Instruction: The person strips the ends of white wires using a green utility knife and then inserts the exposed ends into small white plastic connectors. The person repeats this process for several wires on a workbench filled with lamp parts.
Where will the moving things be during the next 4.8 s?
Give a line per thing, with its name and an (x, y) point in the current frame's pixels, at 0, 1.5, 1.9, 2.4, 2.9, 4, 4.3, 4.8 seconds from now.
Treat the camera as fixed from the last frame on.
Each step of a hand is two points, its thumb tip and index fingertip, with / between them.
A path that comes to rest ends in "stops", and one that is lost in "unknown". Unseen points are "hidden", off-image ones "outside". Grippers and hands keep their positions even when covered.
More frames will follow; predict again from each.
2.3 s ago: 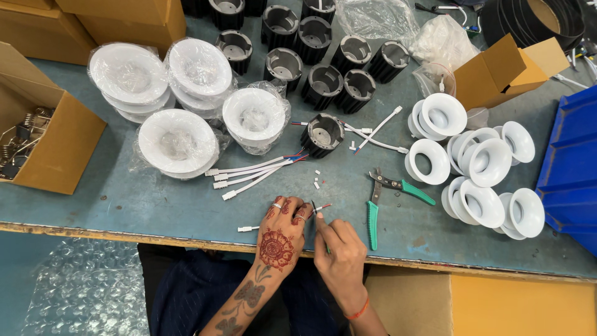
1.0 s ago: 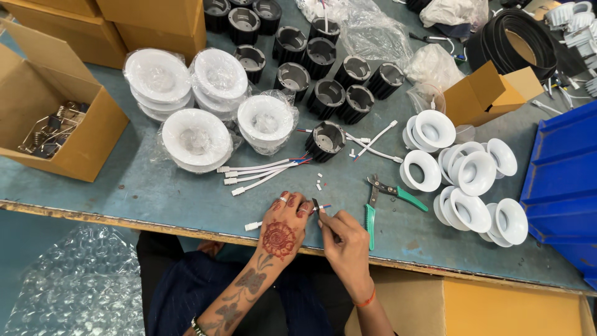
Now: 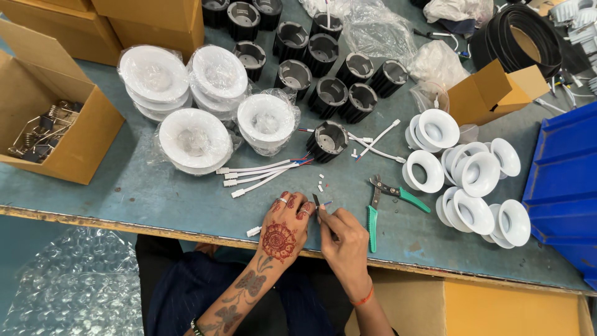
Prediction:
green utility knife: (324, 219) (336, 216) (366, 208) stops
white wire with connector: (287, 217) (285, 216) (309, 222) (323, 246) (333, 259) (334, 272) (322, 247) (315, 241)
left hand: (305, 218)/(311, 207) (304, 215)/(310, 205) (310, 219)/(312, 216) (319, 250)/(325, 242) (324, 264)/(334, 254) (326, 267)/(319, 261) (314, 250)/(320, 239) (314, 248)/(313, 204)
right hand: (323, 218)/(320, 209) (337, 216)/(337, 204) (336, 224)/(336, 214) (337, 238)/(342, 229) (330, 269)/(339, 242) (337, 268)/(342, 260) (343, 246)/(349, 225) (357, 210)/(361, 206)

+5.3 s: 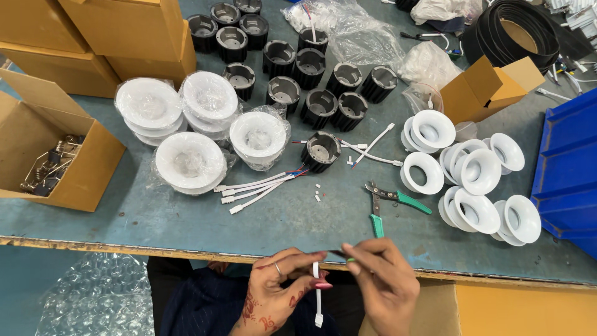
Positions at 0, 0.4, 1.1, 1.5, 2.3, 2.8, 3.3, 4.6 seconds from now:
green utility knife: (353, 260) (340, 280) (353, 280) (346, 283) (334, 288) (333, 288) stops
white wire with connector: (317, 285) (321, 283) (319, 275) (321, 282) (316, 298) (314, 300) (310, 302) (304, 308)
left hand: (318, 280)/(325, 256) (321, 284)/(330, 266) (318, 277)/(327, 260) (319, 280)/(328, 265) (320, 290)/(327, 276) (321, 292)/(325, 278) (320, 297)/(328, 278) (321, 300)/(322, 287)
right hand: (351, 265)/(350, 246) (339, 285)/(341, 270) (354, 283)/(358, 269) (343, 285)/(348, 267) (336, 289)/(339, 278) (336, 288)/(339, 280) (334, 289)/(337, 282) (331, 289)/(332, 281)

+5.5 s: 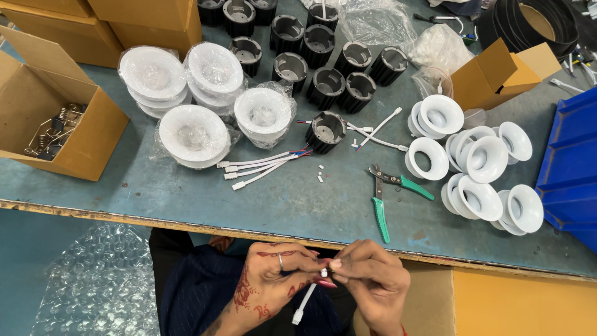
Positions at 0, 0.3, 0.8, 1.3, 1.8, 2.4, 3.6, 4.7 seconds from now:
green utility knife: (334, 265) (334, 264) (359, 234) (365, 214) (362, 209) (350, 195) stops
white wire with connector: (313, 285) (309, 283) (319, 269) (324, 273) (324, 274) (305, 234) (331, 249) (327, 254)
left hand: (320, 278)/(322, 267) (319, 275)/(325, 261) (314, 269)/(325, 260) (319, 275)/(328, 262) (325, 276)/(329, 263) (309, 237)/(316, 218) (315, 259)/(336, 243) (314, 255)/(317, 244)
right hand: (335, 273)/(337, 267) (332, 271)/(335, 267) (358, 239)/(361, 226) (361, 212)/(363, 201) (356, 205)/(358, 196) (330, 244)/(342, 223) (329, 255)/(342, 229) (326, 258)/(334, 240)

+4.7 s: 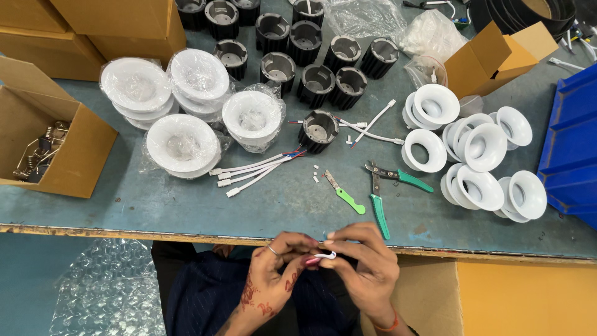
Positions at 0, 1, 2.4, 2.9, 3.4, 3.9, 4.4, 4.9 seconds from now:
green utility knife: (344, 193) (344, 193) (344, 193) (344, 193) (344, 193) (342, 195) (356, 188) (330, 209)
white wire with connector: (323, 256) (320, 255) (253, 165) (253, 170) hidden hidden hidden hidden
white wire with connector: (372, 135) (372, 135) (372, 132) (378, 135) (312, 202) (301, 200) (286, 210) (285, 210)
left hand: (310, 257)/(313, 246) (304, 266)/(317, 248) (263, 173)/(273, 150) (274, 172)/(277, 161) (303, 199)/(308, 192) (291, 216)/(297, 201) (293, 220)/(305, 207) (301, 215)/(307, 204)
right hand: (322, 260)/(329, 242) (331, 251)/(329, 247) (373, 142)/(374, 130) (374, 159)/(375, 153) (310, 213)/(309, 211) (343, 200)/(349, 193) (363, 193)/(362, 190) (331, 211)/(333, 202)

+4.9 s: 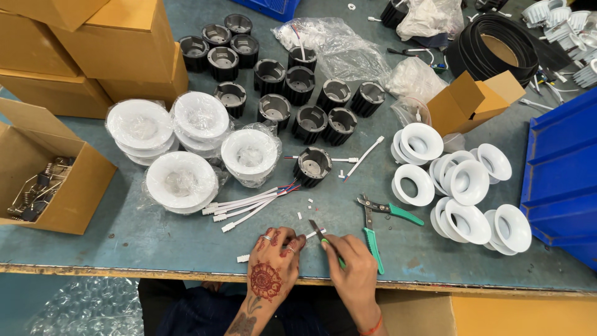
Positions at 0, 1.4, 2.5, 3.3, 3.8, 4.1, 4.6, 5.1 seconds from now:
green utility knife: (326, 244) (319, 249) stops
right hand: (327, 245)/(329, 237) (322, 254)/(320, 240) (318, 256)/(316, 241) (318, 253)/(318, 240) (319, 252)/(318, 243) (319, 256)/(317, 242) (320, 260)/(316, 244) (318, 254)/(315, 243)

